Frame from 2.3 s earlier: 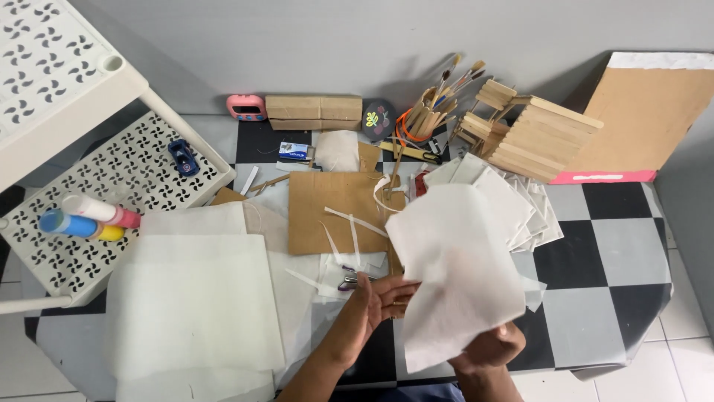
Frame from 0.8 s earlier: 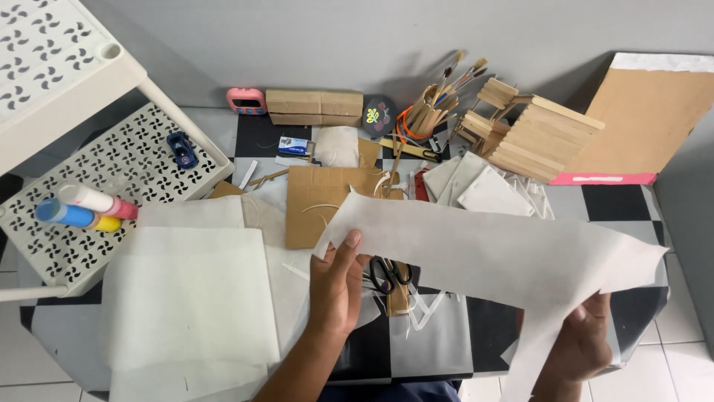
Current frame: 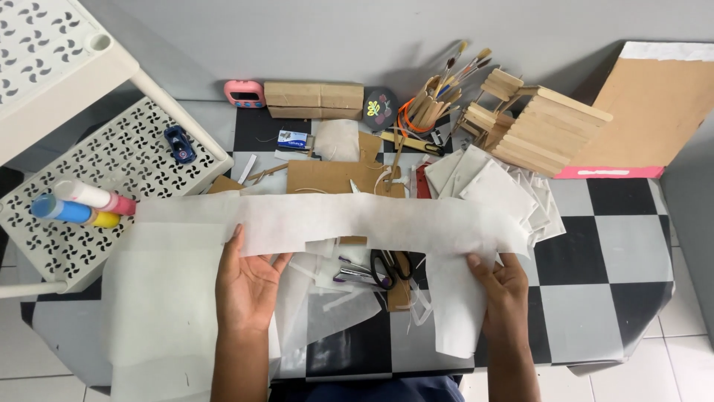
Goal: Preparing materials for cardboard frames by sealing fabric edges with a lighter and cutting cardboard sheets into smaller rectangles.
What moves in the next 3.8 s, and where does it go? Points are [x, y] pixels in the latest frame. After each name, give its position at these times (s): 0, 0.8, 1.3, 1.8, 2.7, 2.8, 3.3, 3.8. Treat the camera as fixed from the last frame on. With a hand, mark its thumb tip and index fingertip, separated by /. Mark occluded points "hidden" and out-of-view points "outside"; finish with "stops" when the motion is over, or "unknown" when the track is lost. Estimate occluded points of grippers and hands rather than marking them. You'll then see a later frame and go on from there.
L-shaped white fabric piece: [413, 223] [419, 203] [442, 225] [503, 268] [514, 265] [516, 270] [499, 284] [499, 284]
brown cardboard sheet: [332, 181] [332, 181] [332, 181] [332, 181] [318, 179] [306, 173] [268, 155] [300, 195]
left hand: [238, 230]/[247, 213] [358, 359]/[355, 367] unknown
right hand: [470, 258]/[474, 238] [482, 252]/[490, 237] [538, 260]/[571, 297] [620, 275]/[657, 290] [433, 284]/[414, 277] [438, 290]/[422, 276] [386, 272]/[395, 249] [374, 274]/[390, 245]

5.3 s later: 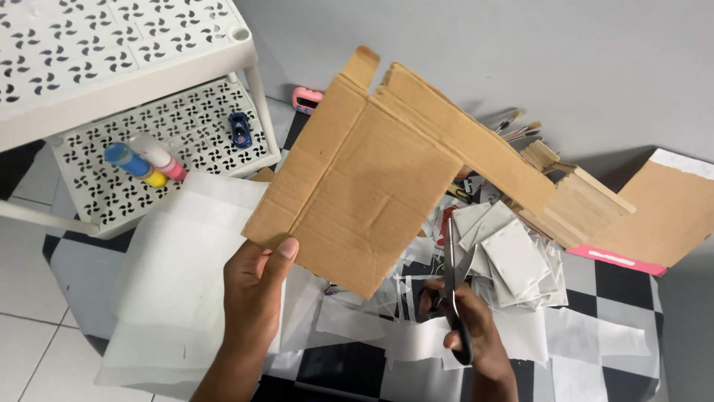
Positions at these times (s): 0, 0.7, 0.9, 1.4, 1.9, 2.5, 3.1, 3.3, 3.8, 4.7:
brown cardboard sheet: [368, 184] [402, 207] [390, 209] [386, 217] [391, 237] [379, 242] [367, 229] [377, 224] [376, 218] [375, 214]
black-handled scissors: [451, 293] [436, 319] [443, 313] [430, 323] [402, 324] [388, 325] [382, 306] [383, 302] [383, 298] [381, 296]
left hand: [291, 242]/[301, 251] [311, 219]/[321, 225] [302, 215]/[303, 239] [293, 218]/[295, 245] [305, 233]/[302, 263] [301, 237]/[291, 270] [327, 243]/[317, 230] [336, 239]/[331, 216] [337, 234]/[325, 215] [335, 229]/[322, 207]
right hand: [451, 340]/[428, 284] [446, 369]/[413, 312] [451, 366]/[422, 308] [442, 379]/[408, 318] [421, 390]/[375, 323] [406, 389]/[356, 317] [391, 361]/[355, 305] [390, 356]/[357, 304] [391, 343]/[356, 302] [381, 335]/[356, 302]

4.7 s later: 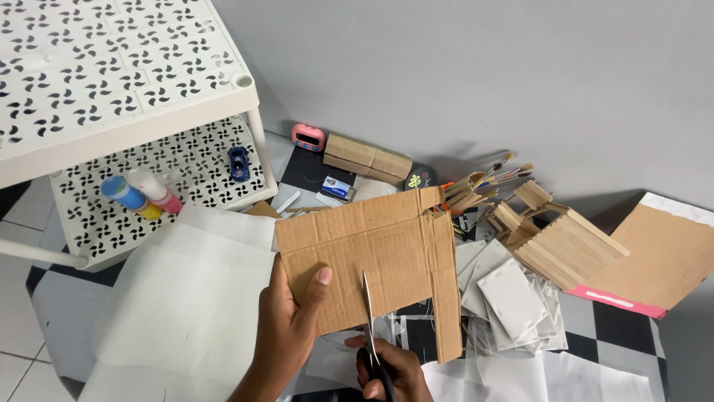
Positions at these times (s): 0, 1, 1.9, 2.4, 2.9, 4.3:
brown cardboard sheet: [366, 259] [376, 268] [381, 270] [385, 273] [389, 276] [388, 283]
black-handled scissors: [371, 342] [378, 334] [382, 330] stops
left hand: [325, 272]/[314, 247] [334, 279]/[322, 255] [339, 284]/[330, 263] [341, 289]/[332, 272] [341, 292]/[332, 277] [341, 272]/[341, 276]
right hand: [370, 386]/[346, 346] [376, 383]/[352, 344] [377, 376]/[378, 371] [376, 373]/[382, 369] [371, 372]/[371, 360] [369, 376]/[391, 370]

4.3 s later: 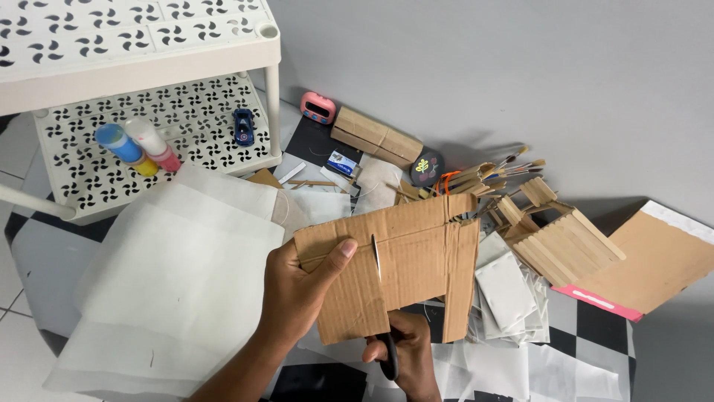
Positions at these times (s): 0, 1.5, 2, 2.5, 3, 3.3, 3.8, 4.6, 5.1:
brown cardboard sheet: [396, 262] [413, 203] [429, 205] [428, 210] [432, 212] [431, 213] [432, 213] [424, 216] [422, 214]
black-handled scissors: [383, 307] [401, 355] [397, 333] [397, 333] [398, 336] [398, 337] [396, 337] [391, 332] [385, 329]
left hand: [350, 247]/[347, 252] [377, 270]/[365, 280] [392, 275]/[376, 285] [389, 271]/[373, 286] [390, 275]/[380, 286] [388, 277]/[381, 286] [388, 277]/[380, 286] [386, 280]/[378, 284] [384, 262]/[371, 280]
right hand: [367, 353]/[385, 349] outside/[369, 347] [399, 392]/[361, 324] [404, 388]/[362, 325] [407, 395]/[361, 326] [404, 392]/[361, 326] [396, 388]/[360, 331] [389, 378]/[357, 331] [377, 377]/[355, 330]

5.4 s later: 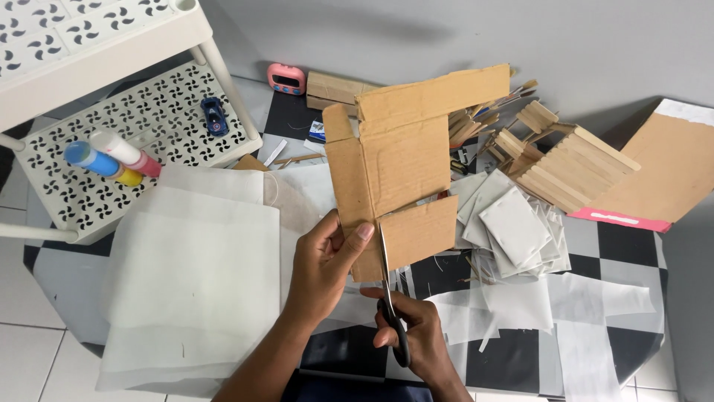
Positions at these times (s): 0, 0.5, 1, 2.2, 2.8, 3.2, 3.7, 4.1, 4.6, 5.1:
brown cardboard sheet: [402, 170] [405, 176] [408, 182] [407, 193] [400, 194] [400, 201] [404, 201] [417, 210] [423, 213] [429, 224]
left hand: [367, 230]/[366, 243] [369, 235]/[377, 236] [373, 235]/[374, 241] [362, 224]/[346, 250] [357, 226]/[353, 244] [357, 229]/[355, 246] [346, 216]/[340, 228] [352, 221]/[339, 235] [354, 226]/[335, 240] [360, 233]/[339, 247]
right hand: [379, 336]/[362, 295] [378, 334]/[364, 300] [378, 330]/[388, 325] [383, 341]/[383, 331] [371, 337]/[371, 323] [371, 333]/[372, 322] [367, 339]/[374, 333] [374, 339]/[382, 328] [371, 338]/[367, 324] [370, 335]/[382, 330]

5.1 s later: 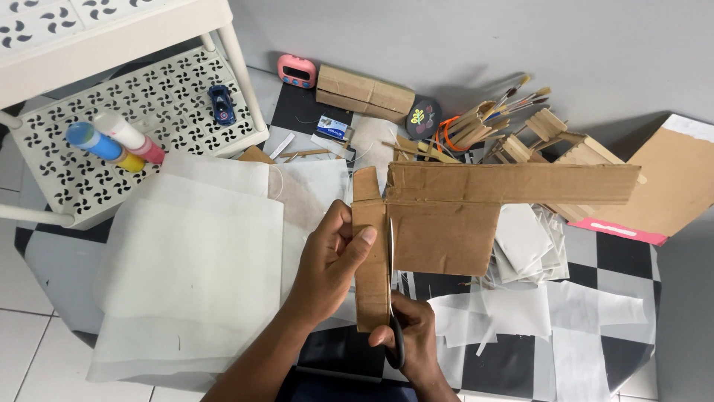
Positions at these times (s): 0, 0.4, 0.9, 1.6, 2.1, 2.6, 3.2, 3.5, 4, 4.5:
brown cardboard sheet: [442, 227] [440, 232] [436, 232] [426, 230] [432, 242] [415, 209] [372, 204] [363, 213] [325, 204] [342, 207]
black-handled scissors: [392, 293] [391, 293] [388, 294] [389, 294] [388, 294] [393, 285] [372, 289] [370, 295] [416, 330] [470, 301]
narrow cardboard strip: hidden hidden hidden hidden hidden [362, 289] [322, 288] stops
left hand: [371, 233]/[348, 246] [371, 238]/[347, 253] [368, 241]/[342, 256] [371, 226]/[363, 235] [367, 232]/[355, 246] [361, 235]/[356, 245] [321, 225]/[305, 176] [385, 277]/[335, 193] [327, 232]/[315, 212] [321, 212]/[323, 197]
right hand: [375, 336]/[385, 331] [376, 337]/[385, 329] [375, 340]/[385, 332] [375, 338]/[393, 332] [375, 336]/[385, 330] [380, 326]/[376, 313] [362, 320]/[344, 297] [365, 332]/[344, 311] outside/[370, 330] [474, 363]/[452, 297]

